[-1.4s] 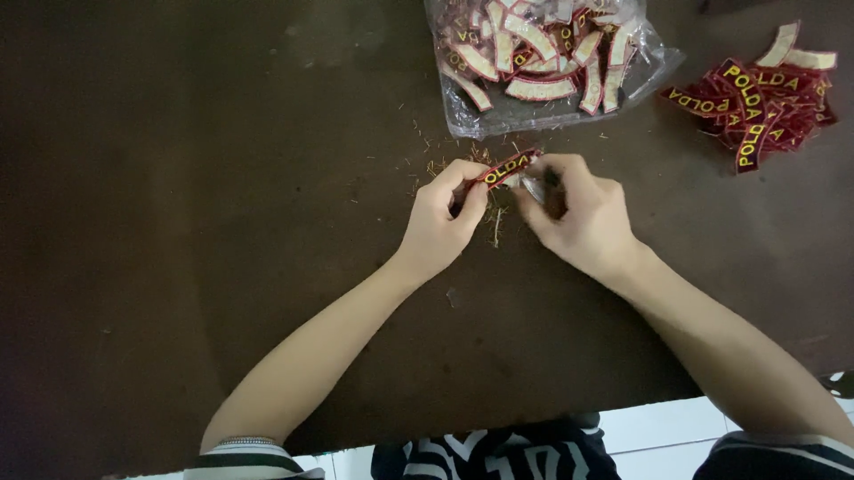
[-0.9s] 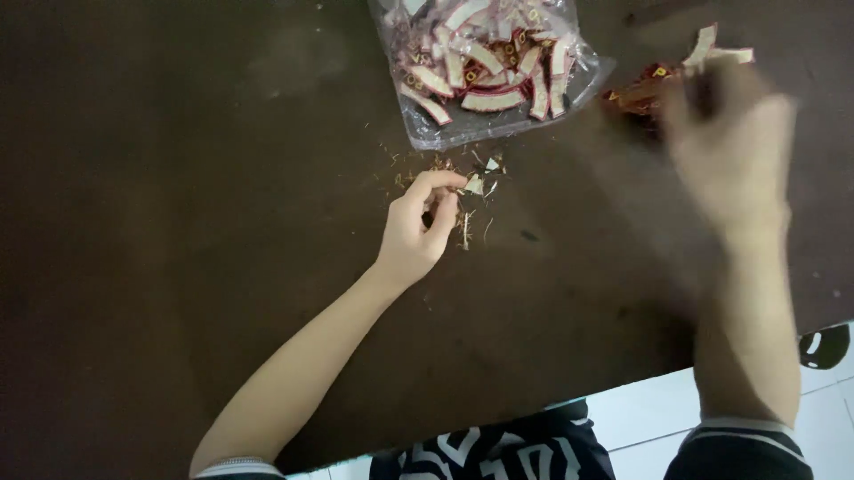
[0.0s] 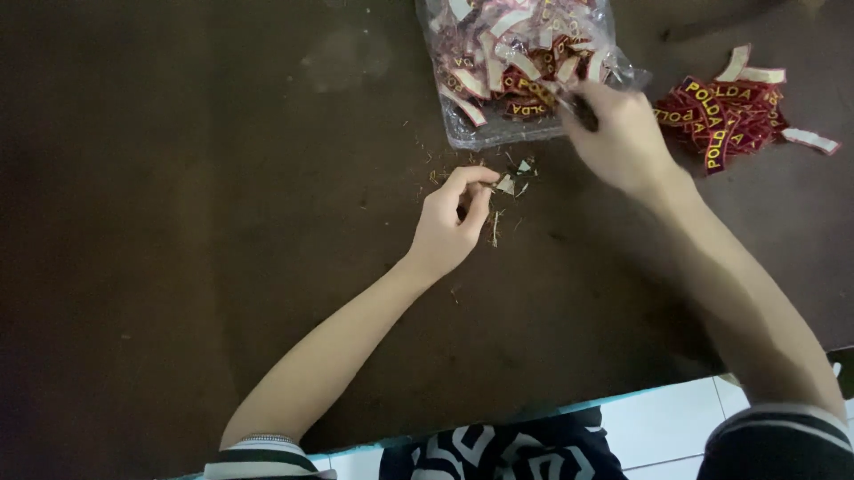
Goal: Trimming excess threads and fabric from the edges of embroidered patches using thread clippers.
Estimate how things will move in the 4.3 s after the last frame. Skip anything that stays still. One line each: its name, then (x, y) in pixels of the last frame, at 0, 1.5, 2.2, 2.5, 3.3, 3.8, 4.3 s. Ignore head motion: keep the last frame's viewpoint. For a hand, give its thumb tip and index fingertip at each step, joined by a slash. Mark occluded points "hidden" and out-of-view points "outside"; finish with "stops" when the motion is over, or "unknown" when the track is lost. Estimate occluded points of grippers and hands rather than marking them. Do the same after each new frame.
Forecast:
metal thread clippers: (582, 111) (557, 196) (605, 167) hidden hidden (555, 205) (579, 179)
red curved POLDA patch: (536, 91) (515, 195) (553, 168) (595, 155) (728, 115) stops
red curved POLDA patch: hidden hidden hidden hidden (545, 37) (501, 198) (511, 190)
left hand: (486, 193)/(497, 181) (503, 201)/(504, 196) (496, 195)/(498, 206) (493, 196)/(495, 210) (491, 193)/(495, 207) (506, 200)/(506, 188) (504, 204)/(513, 184)
right hand: (565, 108)/(565, 106) (528, 198)/(529, 183) (582, 158)/(583, 153) unknown

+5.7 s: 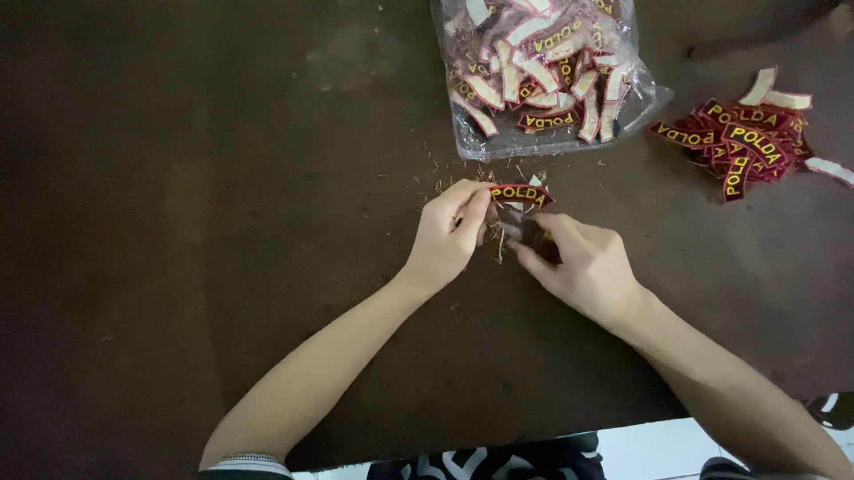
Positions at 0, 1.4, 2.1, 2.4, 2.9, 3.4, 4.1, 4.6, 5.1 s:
red curved POLDA patch: (519, 195) (518, 209) (525, 211) (529, 194) (529, 192) (527, 195) (529, 195) (526, 195) (527, 202)
left hand: (482, 194)/(499, 196) (495, 201)/(498, 222) (499, 204)/(502, 222) (496, 203)/(502, 211) (503, 212)/(503, 219) (500, 213)/(501, 227) (497, 210)/(502, 228) stops

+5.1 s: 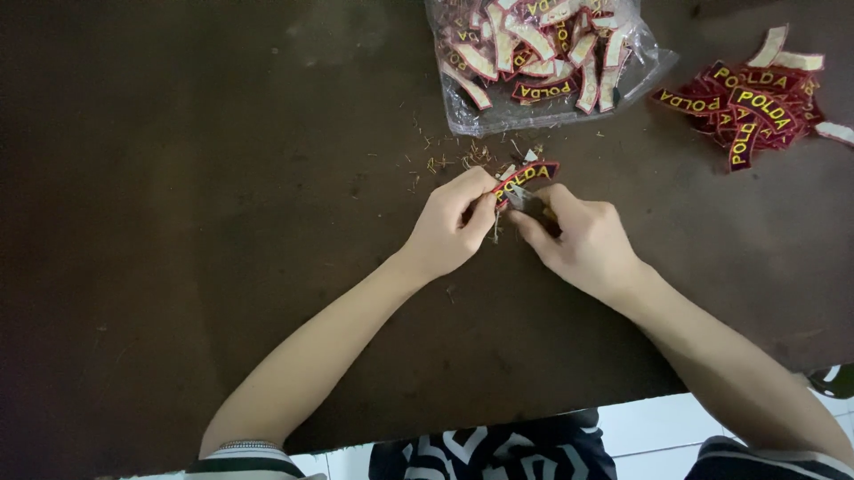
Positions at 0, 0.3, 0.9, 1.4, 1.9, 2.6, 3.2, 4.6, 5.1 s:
metal thread clippers: (532, 205) (529, 205) (529, 204) (576, 199) (541, 203) (529, 196) (532, 202) (539, 198) (533, 195)
red curved POLDA patch: (524, 177) (520, 177) (524, 175) (524, 198) (510, 174) (511, 177) (510, 181) (513, 180) (510, 173)
left hand: (490, 192)/(496, 206) (489, 194)/(496, 211) (492, 191)/(499, 207) (500, 200)/(505, 209) (491, 181)/(505, 181) (501, 192)/(509, 196) (496, 197)/(507, 199) (494, 189)/(503, 190) (492, 186)/(500, 187)
right hand: (523, 217)/(535, 210) (520, 217)/(532, 208) (524, 216)/(536, 209) (548, 193)/(547, 191) (531, 215)/(548, 195) (522, 209)/(536, 198) (524, 216)/(531, 195) (532, 207)/(535, 193) (530, 209)/(541, 187)

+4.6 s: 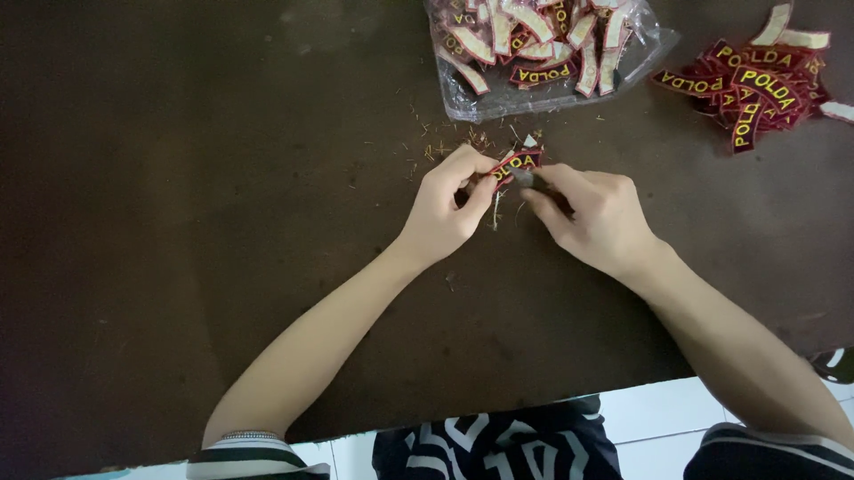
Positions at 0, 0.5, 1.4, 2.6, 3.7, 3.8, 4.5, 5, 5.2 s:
metal thread clippers: (538, 184) (532, 181) (531, 187) (530, 185) (568, 180) (579, 184) (577, 182) (554, 204) (540, 208)
red curved POLDA patch: (511, 165) (508, 159) (509, 170) (512, 166) (513, 169) (514, 170) (517, 196) (520, 182) (519, 185)
left hand: (492, 176)/(502, 176) (491, 172)/(498, 173) (489, 174)/(496, 186) (498, 181)/(500, 190) (498, 184)/(502, 190) (501, 186)/(502, 192) (508, 188)/(515, 175) (505, 193)/(514, 189) (502, 194)/(510, 193)
right hand: (532, 193)/(535, 179) (530, 196)/(540, 173) (525, 198)/(537, 182) (525, 192)/(537, 182) (548, 183)/(548, 166) (549, 184)/(549, 166) (549, 175)/(537, 172) (533, 189)/(526, 178) (533, 191)/(530, 189)

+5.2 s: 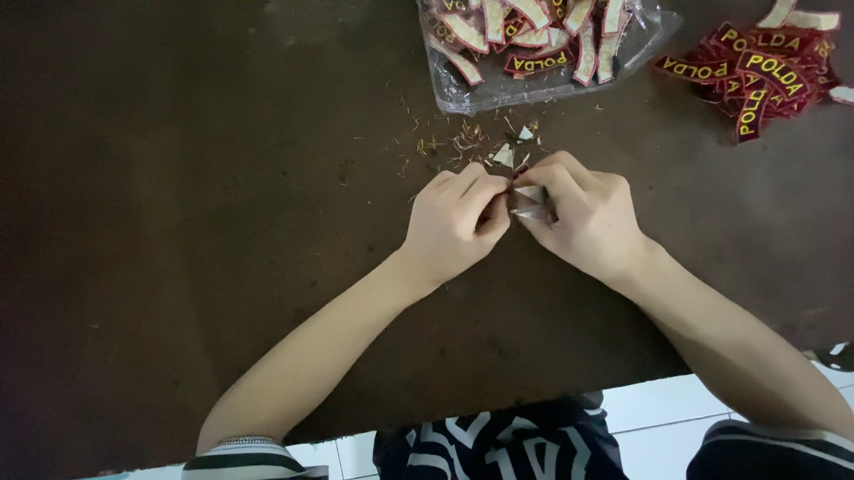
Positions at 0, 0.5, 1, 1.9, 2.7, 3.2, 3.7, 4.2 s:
metal thread clippers: (536, 204) (555, 181) (529, 177) (543, 192) (532, 171) (531, 176) (527, 177) (527, 183)
red curved POLDA patch: (514, 180) (499, 165) (495, 161) (506, 178) (491, 164) stops
left hand: (497, 190)/(505, 189) (485, 172)/(500, 167) (484, 166)/(500, 162) (497, 184)/(507, 180) (483, 169)/(499, 166) (486, 167)/(496, 171) stops
right hand: (529, 186)/(526, 185) (543, 177)/(551, 173) (523, 191)/(537, 169) (532, 188)/(531, 180) (524, 195)/(540, 171) (523, 191)/(539, 172) (525, 190)/(530, 177) (520, 193)/(529, 179)

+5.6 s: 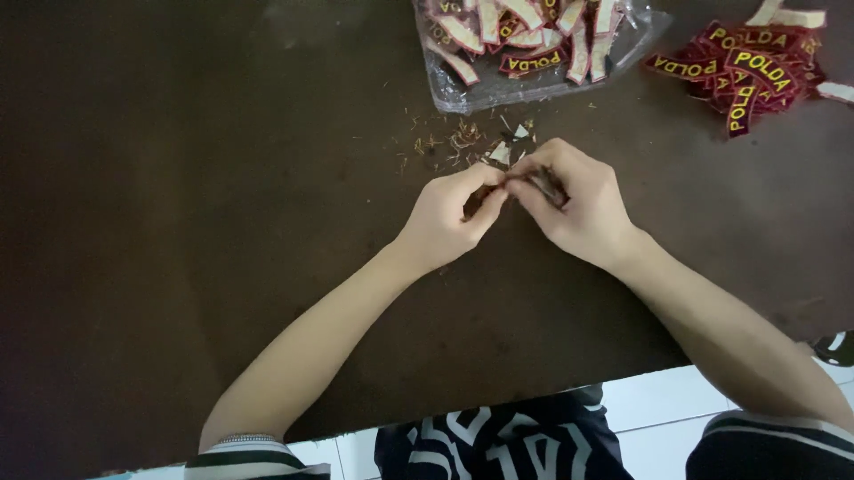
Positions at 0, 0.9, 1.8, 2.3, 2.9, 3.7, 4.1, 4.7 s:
metal thread clippers: (550, 185) (566, 76) (558, 163) (574, 138) (689, 88) outside (502, 69) (554, 37)
red curved POLDA patch: (508, 179) (813, 47) stops
red curved POLDA patch: (532, 63) (532, 63) (499, 156) (507, 159) (618, 83) hidden hidden hidden
handful of red and white patches: hidden hidden hidden hidden hidden (522, 17) (535, 34) (534, 41)
left hand: (501, 191)/(513, 186) (485, 166)/(493, 171) (511, 192)/(500, 158) (473, 161)/(479, 171) (477, 166)/(486, 180) stops
right hand: (513, 180)/(516, 167) (566, 92)/(569, 52) (521, 167)/(506, 155) (536, 149)/(530, 153) (659, 78)/(654, 94) outside (493, 78)/(485, 10) (538, 44)/(569, 44)

